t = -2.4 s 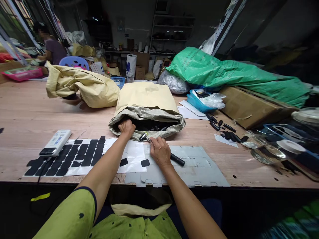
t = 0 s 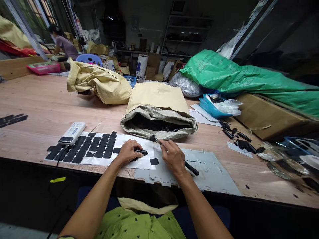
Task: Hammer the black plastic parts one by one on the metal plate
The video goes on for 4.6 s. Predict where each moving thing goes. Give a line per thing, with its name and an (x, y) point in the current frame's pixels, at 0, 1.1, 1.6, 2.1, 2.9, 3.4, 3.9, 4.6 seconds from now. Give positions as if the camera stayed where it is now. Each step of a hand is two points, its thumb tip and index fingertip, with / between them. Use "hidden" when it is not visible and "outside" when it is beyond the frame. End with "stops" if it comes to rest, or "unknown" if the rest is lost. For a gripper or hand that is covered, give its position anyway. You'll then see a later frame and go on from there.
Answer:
small hammer with black handle: (174, 155) (172, 153) (171, 153) (171, 153) (173, 157) (167, 166) (174, 161) (172, 152)
oblong black plastic part: hidden hidden hidden hidden (143, 152) (143, 152) (144, 152) (150, 160)
left hand: (143, 154)/(143, 151) (147, 199)/(149, 193) (144, 129)/(144, 127) (142, 123)/(140, 122) (142, 154)/(142, 151) (142, 154)/(142, 152) (142, 154)/(143, 152) (146, 159)/(148, 159)
right hand: (163, 146)/(159, 141) (161, 146)/(158, 141) (161, 146)/(159, 141) (161, 146)/(158, 142) (162, 146)/(158, 141) (154, 156)/(149, 149) (161, 151)/(157, 144) (161, 145)/(158, 141)

